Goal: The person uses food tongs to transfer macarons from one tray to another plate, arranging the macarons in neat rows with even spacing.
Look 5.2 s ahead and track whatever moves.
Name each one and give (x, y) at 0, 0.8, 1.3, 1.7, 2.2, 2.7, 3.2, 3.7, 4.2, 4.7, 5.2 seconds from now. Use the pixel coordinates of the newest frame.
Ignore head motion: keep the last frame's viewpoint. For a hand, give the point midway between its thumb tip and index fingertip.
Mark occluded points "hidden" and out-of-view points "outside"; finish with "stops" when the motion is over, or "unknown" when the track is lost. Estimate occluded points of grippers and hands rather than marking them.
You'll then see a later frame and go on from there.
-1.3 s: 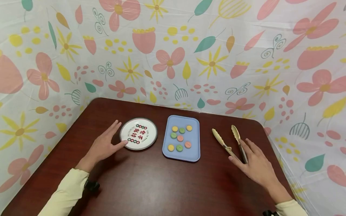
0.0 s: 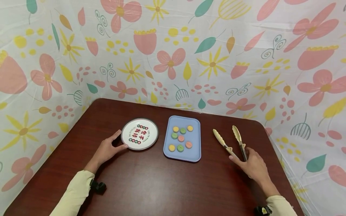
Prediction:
yellow-tipped food tongs: (236, 147) (236, 147) (236, 147) (239, 145) (242, 140) (234, 140) (223, 146) (215, 149) (211, 149) (212, 149) (212, 143)
pink macaron: (189, 145) (189, 145) (189, 145) (189, 145) (189, 145) (189, 145) (189, 145) (189, 145) (189, 145) (189, 144) (188, 138)
right hand: (244, 153) (242, 152) (243, 153) (246, 152) (248, 147) (243, 144) (233, 149) (225, 152) (221, 152) (221, 152) (222, 145)

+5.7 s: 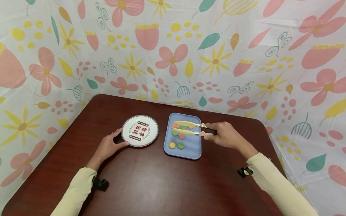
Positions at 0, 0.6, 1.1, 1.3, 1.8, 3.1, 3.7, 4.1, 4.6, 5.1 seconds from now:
yellow-tipped food tongs: (200, 129) (176, 122) (162, 118) (159, 118) (155, 120) (195, 121) (203, 141) (204, 148) (204, 150) (205, 151)
pink macaron: (175, 126) (153, 120) (142, 118) (139, 118) (136, 120) stops
right hand: (209, 132) (185, 122) (171, 119) (168, 120) (164, 121) (203, 122) (212, 143) (213, 150) (213, 152) (214, 153)

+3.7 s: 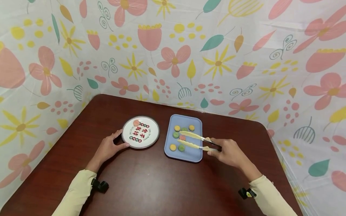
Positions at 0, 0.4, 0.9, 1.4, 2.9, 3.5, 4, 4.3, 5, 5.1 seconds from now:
yellow-tipped food tongs: (205, 143) (205, 151) (205, 152) (206, 154) (206, 139) (194, 127) (180, 123) (174, 122) (165, 122) (165, 123)
green macaron: (182, 148) (182, 148) (182, 148) (182, 147) (180, 133) (169, 123) (156, 120) (151, 120) (145, 122) (145, 121)
right hand: (214, 146) (214, 153) (214, 155) (215, 156) (214, 142) (203, 130) (188, 124) (182, 124) (174, 124) (174, 124)

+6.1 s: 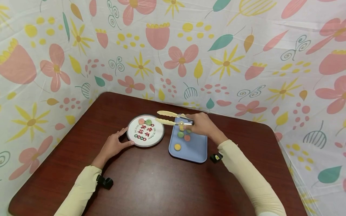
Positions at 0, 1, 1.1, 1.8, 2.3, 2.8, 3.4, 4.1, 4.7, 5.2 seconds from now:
yellow-tipped food tongs: (180, 121) (214, 135) (214, 139) (211, 146) (210, 145) (210, 146) (211, 140) (196, 125) (175, 121) (163, 124)
pink macaron: (187, 138) (187, 138) (187, 138) (187, 138) (187, 138) (188, 137) (187, 131) (171, 121) (150, 118) (141, 122)
right hand: (189, 122) (223, 139) (224, 142) (221, 149) (219, 149) (219, 149) (220, 143) (205, 128) (183, 124) (172, 126)

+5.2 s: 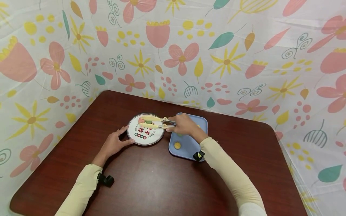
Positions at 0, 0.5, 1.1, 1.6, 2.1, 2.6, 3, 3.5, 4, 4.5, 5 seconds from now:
yellow-tipped food tongs: (163, 122) (160, 124) (161, 125) (179, 123) (195, 131) (201, 143) (202, 149) (202, 152) (202, 152) (204, 149) (202, 136)
yellow macaron: (177, 145) (177, 145) (177, 145) (177, 145) (177, 145) (177, 145) (177, 145) (177, 145) (178, 145) (180, 142) (177, 131)
right hand: (172, 125) (169, 127) (171, 126) (187, 126) (204, 134) (210, 147) (212, 153) (211, 155) (211, 155) (213, 152) (210, 140)

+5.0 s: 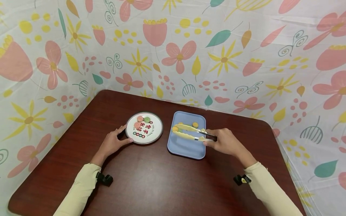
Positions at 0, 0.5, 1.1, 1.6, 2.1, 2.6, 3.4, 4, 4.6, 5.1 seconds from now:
yellow-tipped food tongs: (201, 134) (190, 128) (176, 124) (169, 124) (166, 124) (166, 125) (198, 121) (203, 131) (202, 137) (202, 137)
yellow macaron: (175, 129) (165, 125) (152, 122) (148, 123) (145, 123) stops
right hand: (209, 138) (199, 131) (185, 126) (178, 126) (175, 126) (176, 127) (207, 124) (212, 133) (211, 139) (210, 140)

